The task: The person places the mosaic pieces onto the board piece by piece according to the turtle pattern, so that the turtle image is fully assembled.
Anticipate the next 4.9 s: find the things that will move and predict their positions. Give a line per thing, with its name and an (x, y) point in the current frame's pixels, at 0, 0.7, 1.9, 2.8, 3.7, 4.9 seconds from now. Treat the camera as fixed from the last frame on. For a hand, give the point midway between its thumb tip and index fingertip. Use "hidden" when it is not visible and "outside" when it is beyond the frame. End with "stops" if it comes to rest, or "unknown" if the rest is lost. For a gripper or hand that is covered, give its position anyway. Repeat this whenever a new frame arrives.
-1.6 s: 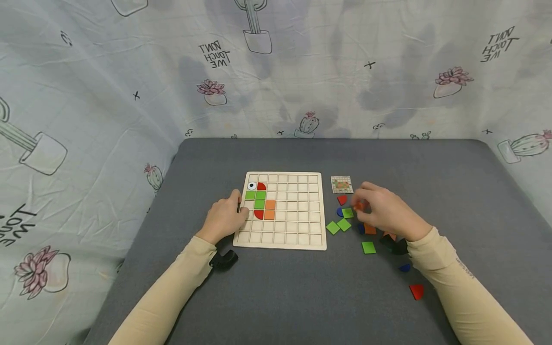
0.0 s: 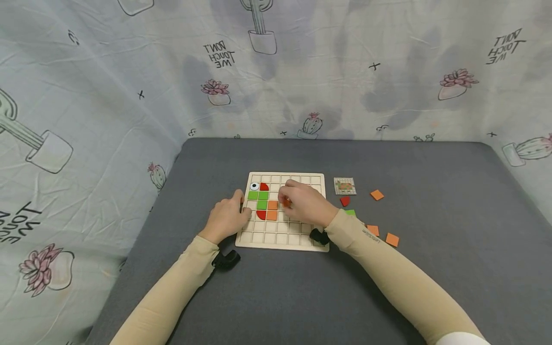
right hand: (282, 207) (282, 210) (316, 203) (344, 199) (342, 203) (341, 207)

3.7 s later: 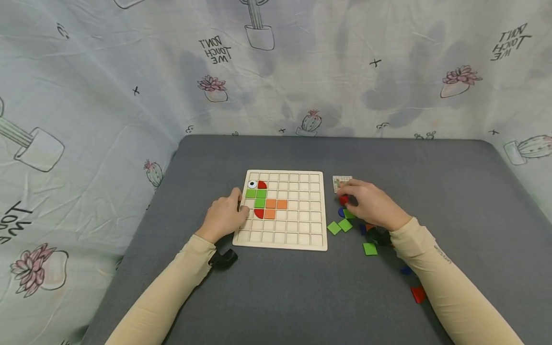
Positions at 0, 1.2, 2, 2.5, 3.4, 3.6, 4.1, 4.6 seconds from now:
green square tile: (348, 214) (348, 214) (348, 214) (348, 214) (350, 216) (350, 216) (346, 212) (324, 206)
right hand: (340, 202) (339, 206) (337, 208) (339, 208) (348, 221) (348, 220) (341, 215) (317, 212)

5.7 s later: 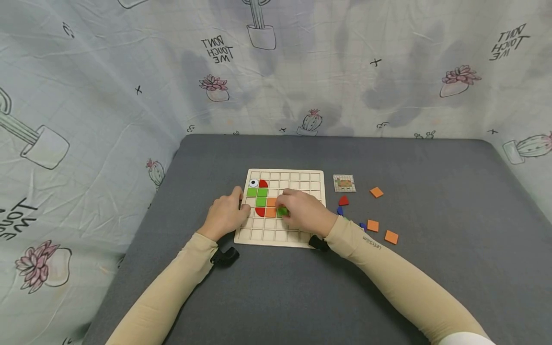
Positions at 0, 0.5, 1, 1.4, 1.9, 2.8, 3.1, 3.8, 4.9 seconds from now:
green square tile: (345, 224) (345, 224) (345, 224) (345, 224) (345, 224) (345, 225) (346, 225) (346, 224) (324, 206)
right hand: (279, 215) (280, 217) (300, 213) (331, 209) (342, 223) (344, 230) (343, 229) (341, 229) (319, 212)

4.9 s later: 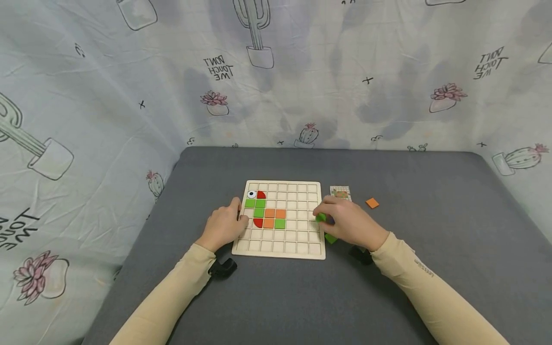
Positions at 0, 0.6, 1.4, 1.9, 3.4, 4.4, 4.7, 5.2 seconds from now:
green square tile: (322, 218) (297, 212) (290, 215) stops
right hand: (316, 223) (291, 218) (290, 221) (291, 220) (361, 203) (364, 208) stops

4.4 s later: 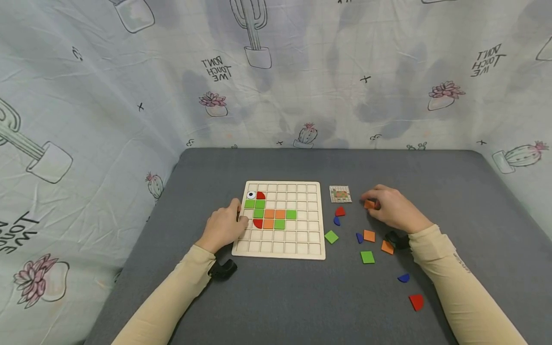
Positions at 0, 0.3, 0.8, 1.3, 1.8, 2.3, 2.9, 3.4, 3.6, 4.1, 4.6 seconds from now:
orange square tile: (370, 204) (369, 204) (368, 205) (343, 210) (313, 216) (294, 221) (292, 223) stops
right hand: (364, 207) (364, 209) (363, 210) (338, 216) (306, 224) (289, 227) (288, 229) (289, 231) (291, 230) (315, 225) (346, 223)

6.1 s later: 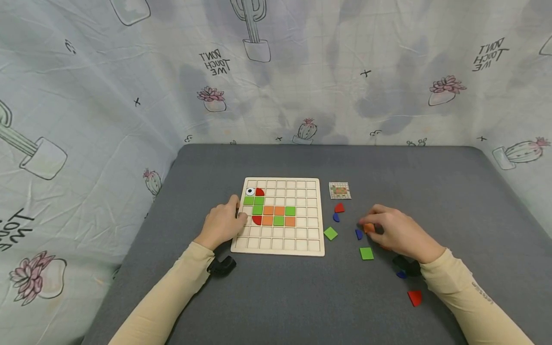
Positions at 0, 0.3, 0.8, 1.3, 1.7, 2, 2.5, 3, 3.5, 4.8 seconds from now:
orange square tile: (369, 228) (370, 228) (358, 223) (326, 211) (308, 209) (304, 208) (304, 208) (301, 211) stops
right hand: (362, 232) (363, 234) (352, 230) (319, 220) (302, 217) (299, 216) (298, 215) (299, 218) (308, 224) (327, 232)

